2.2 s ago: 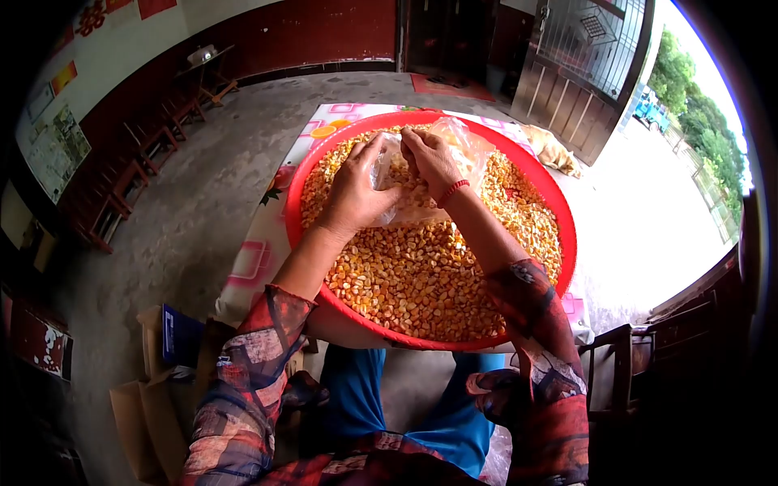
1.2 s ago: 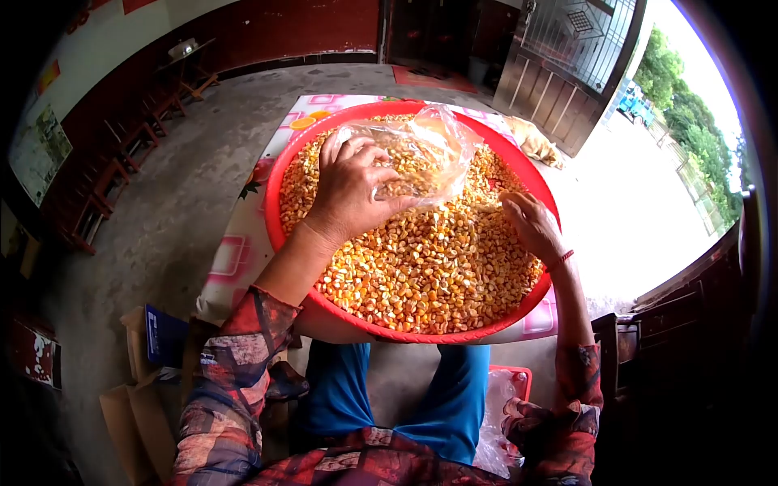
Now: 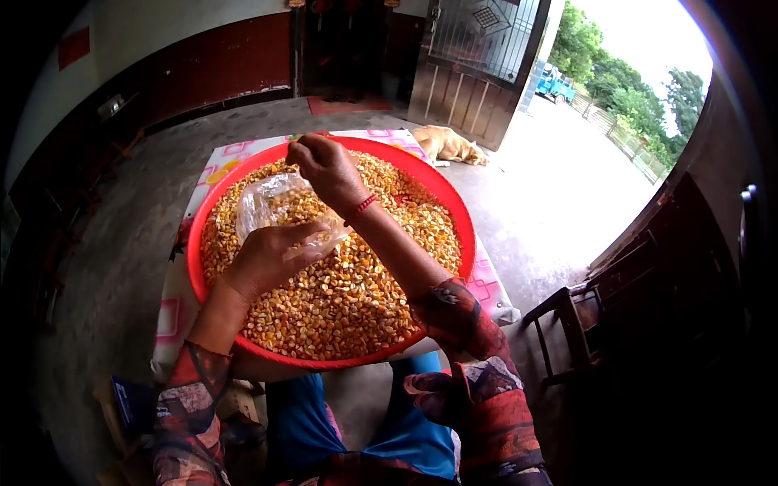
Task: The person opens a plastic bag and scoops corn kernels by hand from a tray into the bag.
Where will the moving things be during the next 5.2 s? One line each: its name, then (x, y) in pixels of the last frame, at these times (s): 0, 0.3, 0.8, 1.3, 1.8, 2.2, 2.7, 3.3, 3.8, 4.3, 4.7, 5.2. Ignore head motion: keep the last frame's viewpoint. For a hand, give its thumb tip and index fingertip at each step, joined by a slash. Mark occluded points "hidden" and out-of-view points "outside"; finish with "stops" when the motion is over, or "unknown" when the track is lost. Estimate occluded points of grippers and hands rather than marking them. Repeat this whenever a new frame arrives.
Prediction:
clear plastic bag: (286, 209) (292, 194) (301, 197) (298, 196) (290, 205) (289, 195) (300, 197) (299, 198) (297, 210) (294, 209) (286, 215) (291, 211)
left hand: (320, 252)/(324, 225) (323, 253)/(324, 244) (311, 249)/(316, 242) (310, 245)/(315, 238) (314, 248)/(317, 241) (311, 245)/(317, 238) (300, 233)/(308, 223) (297, 228)/(304, 219) (222, 190)/(225, 165) (239, 197)/(239, 185) (242, 184)/(238, 153) (252, 198)/(252, 174)
right hand: (292, 146)/(292, 159) (288, 205)/(291, 203) (370, 192)/(368, 190) (359, 205)/(365, 209) (326, 151)/(333, 159) (302, 199)/(309, 200) (382, 160)/(376, 149) (352, 204)/(358, 206) (351, 206)/(357, 208) (367, 161)/(367, 178) (293, 126)/(292, 157) (339, 144)/(341, 145)

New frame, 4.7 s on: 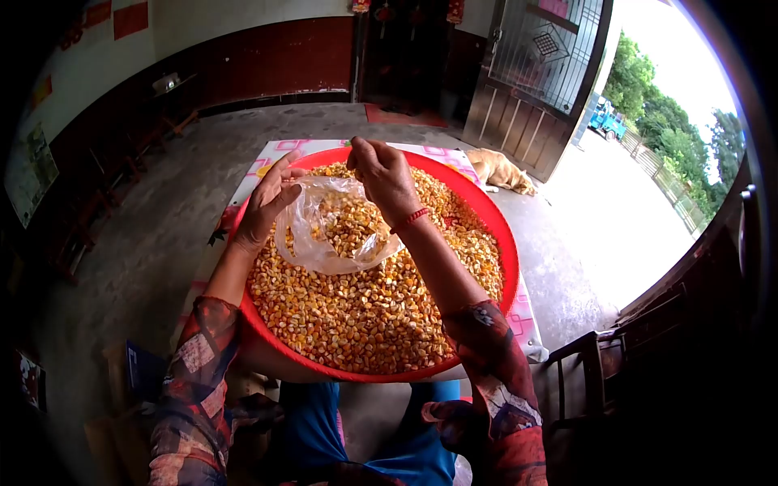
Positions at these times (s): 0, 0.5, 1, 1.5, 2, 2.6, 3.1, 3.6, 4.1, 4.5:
left hand: (299, 187)/(298, 154) (306, 200)/(308, 177) (301, 197)/(307, 180) (308, 202)/(313, 183) (297, 195)/(307, 180) (308, 204)/(313, 190) stops
right hand: (358, 139)/(352, 168) (399, 161)/(400, 163) (404, 220)/(404, 218) (394, 223)/(402, 223) (417, 199)/(412, 207) (337, 206)/(340, 207) (415, 193)/(414, 186) (399, 216)/(397, 206) (403, 222)/(407, 229) (430, 173)/(428, 182)

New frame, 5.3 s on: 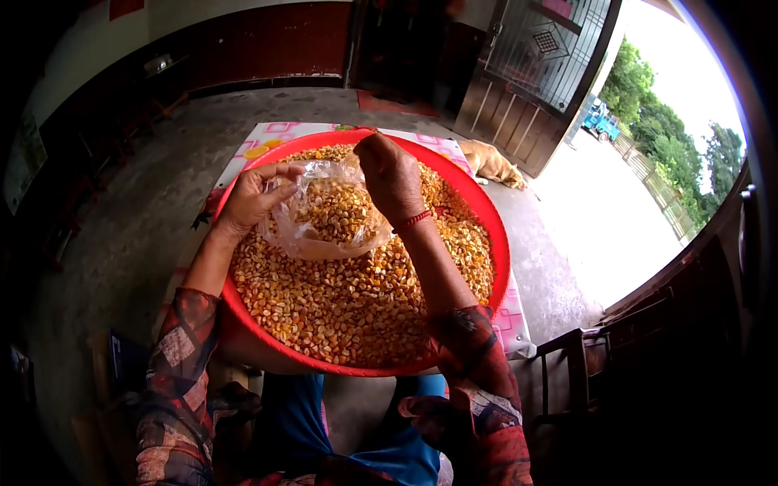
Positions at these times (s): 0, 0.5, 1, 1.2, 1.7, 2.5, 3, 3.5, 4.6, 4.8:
right hand: (363, 149)/(362, 149) (390, 194)/(389, 192) (388, 214)/(396, 215) (386, 219)/(395, 218) (422, 146)/(420, 157) (409, 178)/(404, 168) (389, 219)/(393, 216) (396, 217)/(399, 221) (404, 163)/(404, 157) (390, 202)/(390, 176)

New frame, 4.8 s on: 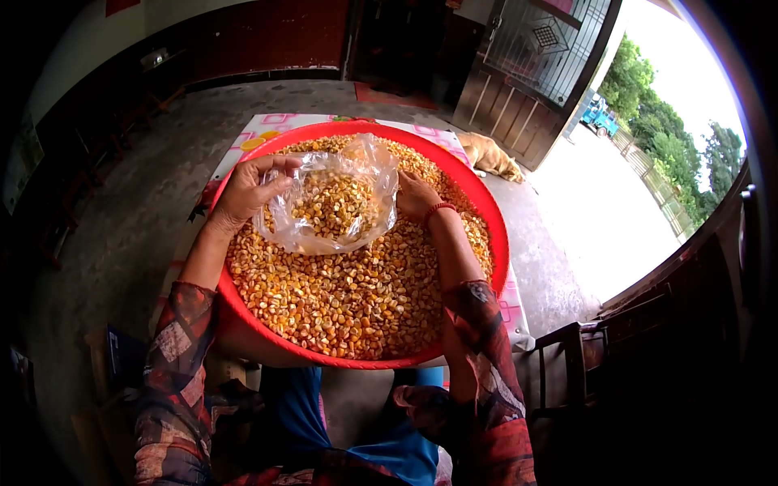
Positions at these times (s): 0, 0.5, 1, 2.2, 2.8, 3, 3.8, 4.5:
right hand: (388, 193)/(388, 167) (392, 192)/(395, 195) (395, 123)/(383, 139) (385, 204)/(388, 200) (395, 190)/(400, 197) (426, 154)/(424, 167) (375, 138)/(372, 138) (395, 210)/(398, 210)

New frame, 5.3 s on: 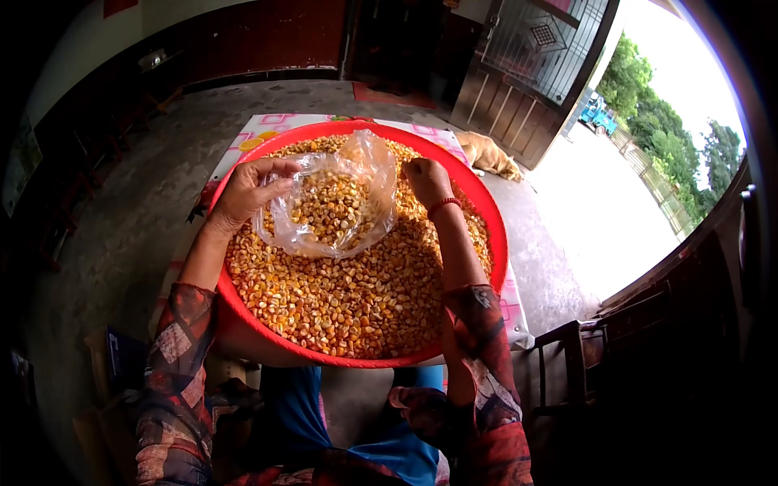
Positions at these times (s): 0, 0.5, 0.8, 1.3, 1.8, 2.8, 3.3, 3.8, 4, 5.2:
clear plastic bag: (329, 199) (321, 205) (329, 201) (330, 198) (331, 200) (321, 206) (327, 174) stops
left hand: (289, 184)/(298, 171) (292, 185)/(299, 173) (291, 184)/(299, 172) (291, 186)/(300, 173) (291, 185)/(299, 173) (293, 184)/(302, 178) (269, 166)/(281, 151) (277, 171)/(282, 140) (269, 161)/(272, 137) (301, 181)/(297, 173)
right hand: (402, 166)/(406, 175) (317, 186)/(316, 182) (380, 147)/(379, 144) (387, 205)/(390, 207) (401, 177)/(403, 181) (378, 174)/(384, 149) (411, 122)/(410, 103) (407, 151)/(410, 152) (417, 156)/(413, 165) (403, 179)/(401, 186)

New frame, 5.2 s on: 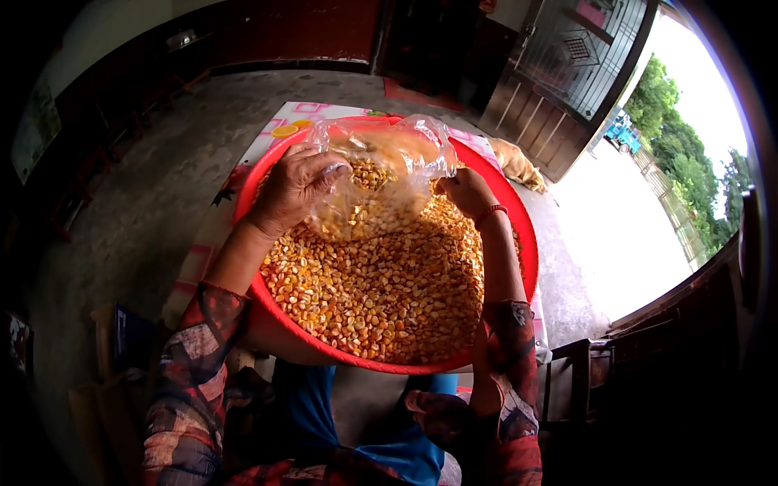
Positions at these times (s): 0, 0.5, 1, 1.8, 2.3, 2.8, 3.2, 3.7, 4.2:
left hand: (348, 176)/(343, 167) (371, 216)/(362, 188) (372, 233)/(383, 222) (335, 172)/(333, 163) (328, 163)/(326, 159) (311, 141)/(325, 163) (333, 130)/(335, 123) (328, 132)/(330, 130) (333, 142)/(331, 144)
right hand: (443, 183)/(439, 190) (408, 118)/(394, 131) (403, 127)/(388, 137) (440, 179)/(446, 170) (476, 199)/(478, 204) (462, 199)/(468, 203) (462, 200)/(465, 201) (460, 199)/(462, 204) (493, 134)/(489, 155)

